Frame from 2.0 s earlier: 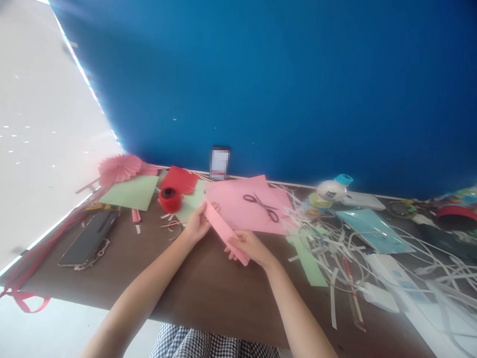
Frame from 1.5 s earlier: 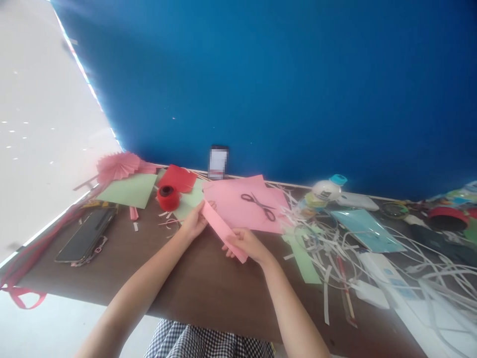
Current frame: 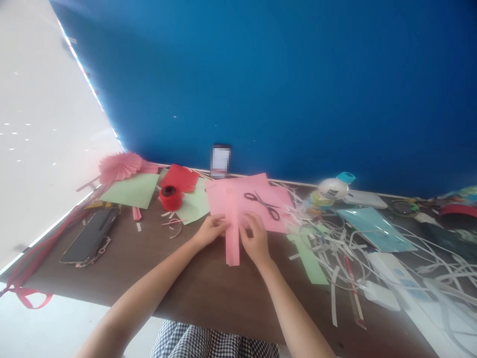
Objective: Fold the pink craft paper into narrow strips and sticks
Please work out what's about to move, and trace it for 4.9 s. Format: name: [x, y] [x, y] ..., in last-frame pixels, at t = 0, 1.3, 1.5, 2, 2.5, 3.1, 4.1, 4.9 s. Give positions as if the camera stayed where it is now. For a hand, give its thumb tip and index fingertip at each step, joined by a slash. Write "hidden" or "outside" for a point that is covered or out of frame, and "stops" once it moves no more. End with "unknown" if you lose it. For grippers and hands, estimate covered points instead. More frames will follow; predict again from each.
pink craft paper with green edges: [233, 228] [223, 226] [226, 222] [230, 226] [233, 215] [231, 216] [228, 222] [235, 215]
left hand: [230, 222]/[235, 217] [215, 221]/[220, 207] [215, 219]/[219, 213] [224, 242]/[231, 225] [222, 224]/[221, 230] [217, 214]/[208, 223] [210, 207]/[215, 211] [233, 239]/[236, 238]
right hand: [241, 224]/[239, 216] [247, 229]/[234, 228] [245, 231]/[234, 231] [243, 235]/[235, 234] [253, 221]/[255, 209] [256, 225]/[252, 221] [254, 218]/[256, 207] [263, 223]/[258, 210]

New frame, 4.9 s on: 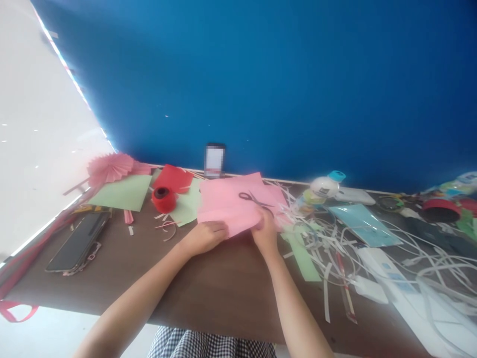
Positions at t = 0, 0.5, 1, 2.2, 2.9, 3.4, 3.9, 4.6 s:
pink craft paper with green edges: [230, 215] [235, 207] [230, 220] [231, 217] [226, 213] [227, 212] [229, 208] [229, 213]
left hand: [227, 239]/[231, 239] [207, 212]/[206, 200] [201, 205]/[200, 202] [203, 222]/[202, 224] [203, 210]/[197, 206] [202, 206]/[200, 206] [203, 206]/[199, 199] [200, 202]/[201, 209]
right hand: [257, 223]/[253, 209] [261, 215]/[262, 209] [258, 214]/[260, 210] [255, 225]/[254, 226] [248, 216]/[254, 214] [251, 216]/[255, 213] [257, 213]/[260, 211] [257, 214]/[257, 211]

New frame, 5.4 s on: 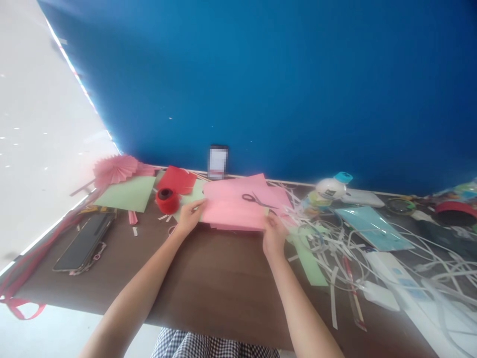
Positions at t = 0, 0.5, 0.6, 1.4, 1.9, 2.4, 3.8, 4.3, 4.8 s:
pink craft paper with green edges: [234, 214] [241, 207] [245, 209] [237, 203] [241, 208] [240, 208] [237, 215] [235, 213] [235, 217]
left hand: [206, 206]/[207, 201] [214, 214]/[210, 200] [216, 215]/[213, 201] [213, 213]/[206, 195] [216, 216]/[210, 198] [214, 219]/[211, 197] [210, 216]/[212, 210] [208, 212]/[208, 211] unknown
right hand: [262, 217]/[264, 215] [262, 214]/[259, 213] [250, 218]/[252, 214] [273, 213]/[273, 214] [261, 214]/[263, 214] [269, 213]/[269, 210] [265, 219]/[264, 214] [260, 218]/[258, 217] [261, 219]/[260, 216]

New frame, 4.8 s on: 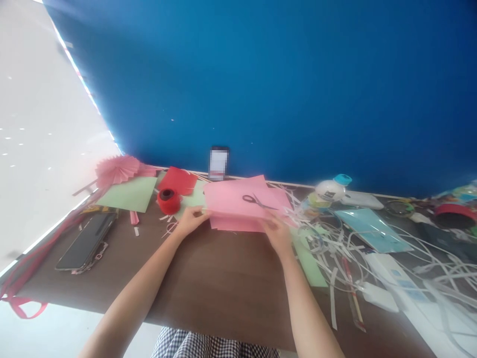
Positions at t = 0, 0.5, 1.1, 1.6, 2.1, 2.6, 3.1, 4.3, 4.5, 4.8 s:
pink craft paper with green edges: [236, 218] [233, 229] [235, 226] stops
right hand: [262, 220]/[261, 217] [250, 238]/[245, 238] [256, 228]/[257, 236] [255, 224]/[262, 235] [254, 222]/[259, 233] [252, 222]/[257, 230] [242, 229]/[242, 222] [258, 232]/[252, 233] [259, 233]/[256, 235] [261, 231]/[257, 233]

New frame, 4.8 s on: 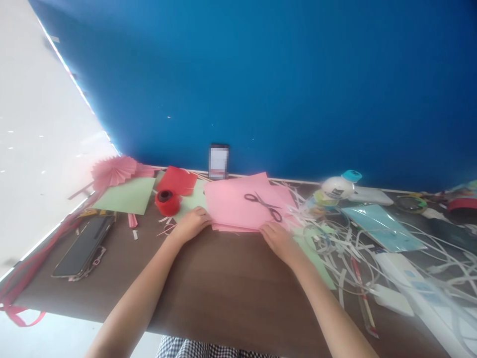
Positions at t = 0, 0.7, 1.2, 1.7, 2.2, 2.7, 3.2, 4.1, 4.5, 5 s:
pink craft paper with green edges: [238, 224] [238, 222] [237, 225] [236, 224] [237, 224] [237, 220] [219, 220] [220, 244] [221, 254] [220, 252]
left hand: [212, 222]/[213, 224] [213, 219]/[212, 214] [213, 222]/[213, 226] [213, 217]/[209, 218] [213, 218]/[210, 217] [216, 215]/[210, 204] [216, 212]/[218, 211] [224, 220]/[226, 218] [238, 230]/[243, 242] [240, 231]/[241, 243]
right hand: [265, 231]/[260, 233] [266, 226]/[265, 230] [260, 231]/[257, 233] [259, 220]/[260, 221] [260, 227]/[265, 229] [263, 229]/[260, 233] [232, 234]/[232, 241] [240, 234]/[237, 237] [243, 227]/[241, 230] [250, 222]/[244, 231]

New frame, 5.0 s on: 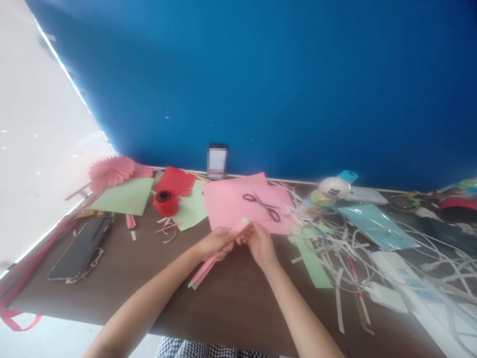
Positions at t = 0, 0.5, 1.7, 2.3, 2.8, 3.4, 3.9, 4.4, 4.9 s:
pink craft paper with green edges: [219, 253] [224, 250] [253, 227] [254, 238] [242, 232] [242, 232] [243, 235] [242, 235] [242, 230]
left hand: [239, 231]/[240, 243] [240, 238]/[244, 249] [237, 241]/[241, 254] [231, 234]/[240, 222] [238, 248]/[241, 247] [238, 246]/[236, 249] [238, 247]/[235, 250] [237, 245]/[233, 248] [234, 238]/[231, 229]
right hand: [248, 222]/[243, 231] [250, 221]/[253, 225] [253, 222]/[256, 225] [257, 223]/[260, 224] [239, 232]/[240, 236] [253, 224]/[248, 228] [251, 225]/[254, 225] [251, 226]/[255, 227] [252, 226]/[256, 223]

